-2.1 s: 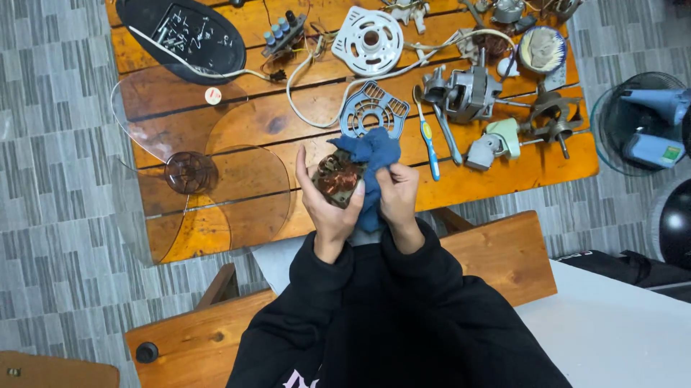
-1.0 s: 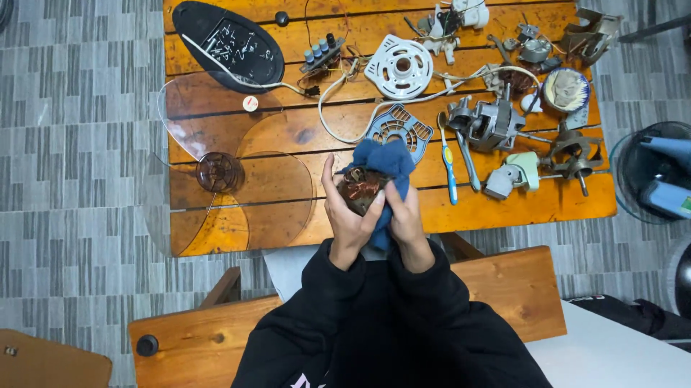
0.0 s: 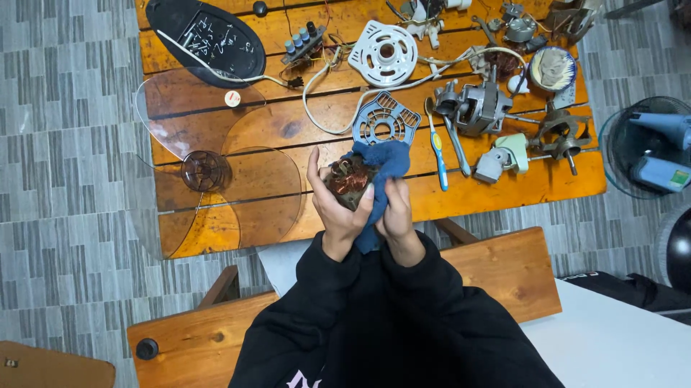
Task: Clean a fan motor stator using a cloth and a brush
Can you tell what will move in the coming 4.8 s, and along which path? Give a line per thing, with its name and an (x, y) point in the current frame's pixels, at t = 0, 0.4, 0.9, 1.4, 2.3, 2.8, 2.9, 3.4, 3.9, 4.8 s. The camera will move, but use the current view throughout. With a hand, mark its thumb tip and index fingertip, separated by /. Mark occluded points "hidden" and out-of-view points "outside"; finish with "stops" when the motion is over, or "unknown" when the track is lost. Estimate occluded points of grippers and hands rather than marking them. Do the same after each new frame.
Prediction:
copper-wound motor stator: (350, 180) (350, 178) (348, 179) (350, 181) (333, 181) (333, 179) (337, 178) (337, 174) (339, 166) (345, 156)
blue cloth: (385, 170) (383, 169) (381, 166) (400, 160) (353, 199) stops
blue and yellow toothbrush: (436, 143) (436, 143) (436, 143) (436, 143) (431, 136) (426, 162) (434, 161) (372, 185) (378, 175) (369, 184)
blue slotted motor cover: (384, 123) (384, 123) (384, 123) (384, 123) (384, 123) (385, 132) (386, 132) (395, 135) stops
left hand: (371, 188)/(314, 150) (374, 187)/(314, 149) (371, 187)/(311, 149) (376, 195)/(305, 157) (324, 176)/(311, 151) (326, 177)/(308, 149) (321, 177)/(301, 152) (338, 171)/(309, 145) (338, 166)/(303, 139) (342, 161)/(306, 129)
right hand: (385, 174)/(377, 173) (389, 166)/(380, 171) (381, 166)/(381, 190) (424, 143)/(410, 165) (427, 143)/(436, 135) (427, 178)/(423, 160) (434, 172)/(423, 162) (377, 192)/(366, 181) (386, 182)/(373, 191) (374, 186)/(366, 208)

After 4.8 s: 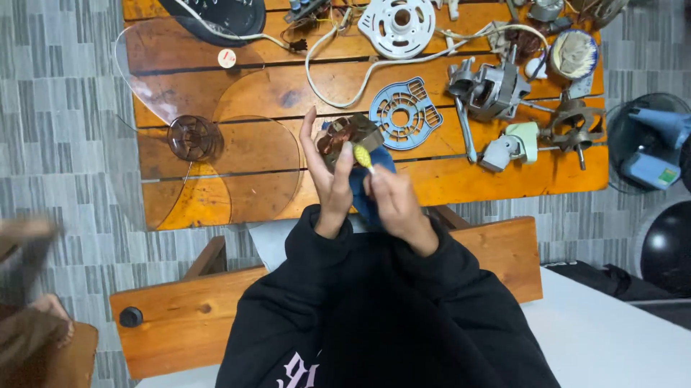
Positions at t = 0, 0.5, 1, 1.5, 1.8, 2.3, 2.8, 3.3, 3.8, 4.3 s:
copper-wound motor stator: (349, 139) (353, 147) (348, 147) (350, 145) (348, 142) (350, 145) (352, 145) (340, 158) (346, 167) (344, 169)
blue and yellow toothbrush: (371, 170) (394, 156) (381, 165) (392, 182) (387, 187) (369, 191) (370, 186) (372, 185) (373, 184) (384, 169)
left hand: (346, 145)/(307, 106) (327, 143)/(359, 138) (313, 138)/(366, 136) (317, 146)/(370, 146) (309, 144)/(375, 145) (316, 156)/(369, 139) (323, 156)/(362, 135) (338, 169)/(340, 144) (343, 172)/(349, 151) (345, 166)/(353, 151)
right hand: (376, 172)/(365, 194) (399, 161)/(384, 180) (384, 169)/(383, 187) (393, 182)/(390, 192) (387, 186)/(388, 196) (372, 191)/(372, 205) (372, 189)/(373, 197) (374, 187)/(374, 194) (375, 183)/(378, 193) (388, 171)/(387, 184)

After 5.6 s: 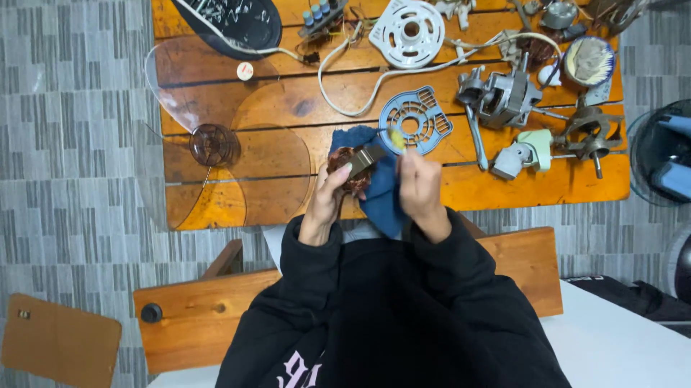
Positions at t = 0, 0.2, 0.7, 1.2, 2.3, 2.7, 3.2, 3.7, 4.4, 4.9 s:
copper-wound motor stator: (353, 169) (363, 172) (372, 165) (369, 166) (342, 173) (337, 177) (350, 200) (353, 200) (355, 199) (353, 194)
blue and yellow toothbrush: (405, 153) (401, 158) (411, 180) (397, 183) (374, 198) (375, 211) (408, 217) (414, 199) (415, 195) (412, 211)
left hand: (349, 165)/(362, 159) (363, 178)/(365, 152) (367, 172)/(363, 139) (355, 180)/(372, 136) (333, 200)/(350, 139) (338, 215)/(338, 138) (385, 229)/(346, 167) (384, 223)/(355, 169) (386, 224)/(357, 181) (386, 222)/(349, 184)
right hand: (407, 156)/(400, 175) (408, 163)/(389, 183) (425, 167)/(399, 138) (408, 182)/(395, 134) (373, 199)/(388, 146) (369, 215)/(377, 165) (411, 219)/(387, 183) (415, 206)/(403, 157) (416, 201)/(407, 150) (411, 213)/(392, 170)

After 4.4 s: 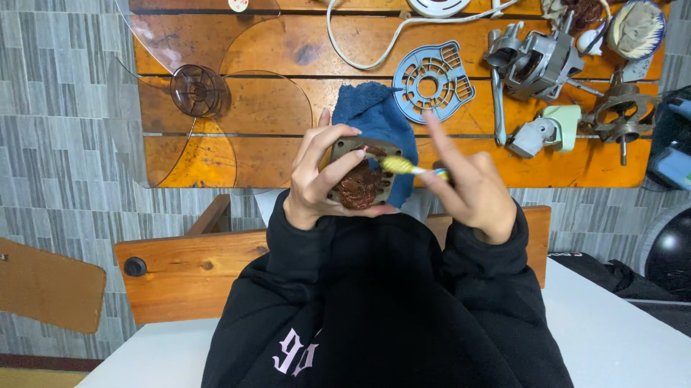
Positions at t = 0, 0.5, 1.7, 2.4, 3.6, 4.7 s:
copper-wound motor stator: (362, 174) (359, 167) (360, 137) (358, 141) (344, 144) (336, 146)
blue and yellow toothbrush: (426, 172) (421, 189) (398, 157) (417, 151) (392, 167) (398, 147)
left hand: (393, 204)/(367, 154) (394, 201)/(356, 156) (318, 115)/(366, 124) (317, 120)/(358, 123) (319, 166)/(354, 119) (334, 187)/(339, 109)
right hand: (426, 179)/(424, 120) (420, 192)/(404, 142) (390, 158)/(406, 104) (408, 154)/(425, 96) (373, 183)/(386, 120) (391, 152)/(401, 105)

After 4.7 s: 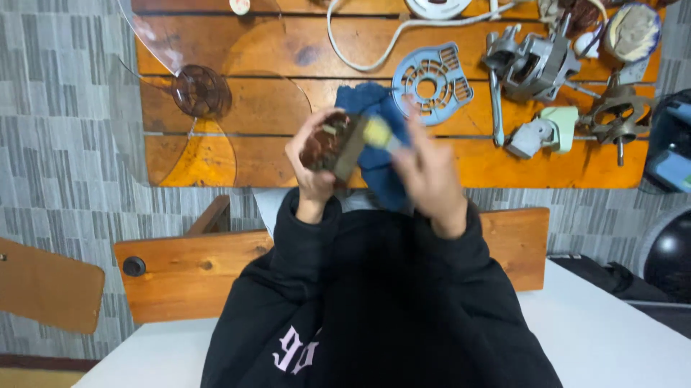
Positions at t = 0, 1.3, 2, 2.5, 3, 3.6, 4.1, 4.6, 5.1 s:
copper-wound motor stator: (335, 145) (333, 144) (333, 148) (336, 154) (350, 140) (340, 128) (360, 147) stops
blue cloth: (378, 143) (375, 115) (367, 125) (358, 129) (381, 100) (424, 116) (390, 119) stops
blue and yellow toothbrush: (395, 147) (432, 71) stops
left hand: (332, 186)/(338, 109) (309, 130)/(335, 103) (314, 127)/(336, 113) (318, 124)/(342, 113) (334, 126)/(350, 106) (339, 128)/(344, 97) (379, 171)/(350, 105) (372, 178)/(356, 110) (377, 181)/(362, 116)
right hand: (389, 151)/(399, 105) (361, 159)/(385, 145) (367, 128)/(371, 105) (361, 146)/(362, 112) (380, 124)/(405, 85) (444, 130)/(457, 91) (399, 156)/(405, 122) (382, 160)/(384, 115) (388, 145)/(386, 125)

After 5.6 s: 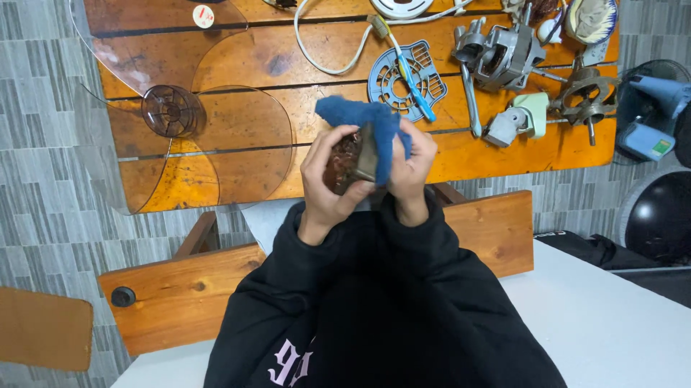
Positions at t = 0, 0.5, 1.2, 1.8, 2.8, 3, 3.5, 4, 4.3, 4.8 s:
copper-wound motor stator: (352, 160) (340, 160) (327, 164) (337, 160) (336, 160) (340, 165) (340, 164) (337, 171) (343, 163) (342, 155)
blue cloth: (374, 126) (369, 130) (360, 141) (406, 111) (372, 150) (370, 144) (375, 149) (373, 137) (365, 127) (364, 123)
left hand: (374, 188)/(355, 127) (357, 179)/(354, 135) (322, 154)/(341, 127) (300, 147)/(334, 126) (303, 156)/(333, 129) (324, 164)/(348, 130) (341, 172)/(348, 130) (335, 177)/(342, 137) (348, 171)/(344, 131) (343, 164)/(337, 127)
right hand: (389, 130)/(376, 128) (378, 138)/(373, 148) (366, 158)/(364, 125) (419, 125)/(418, 104) (393, 156)/(388, 139) (363, 158)/(389, 130) (375, 144)/(387, 137) (375, 153)/(379, 148) (372, 147)/(375, 140) (361, 144)/(366, 136)

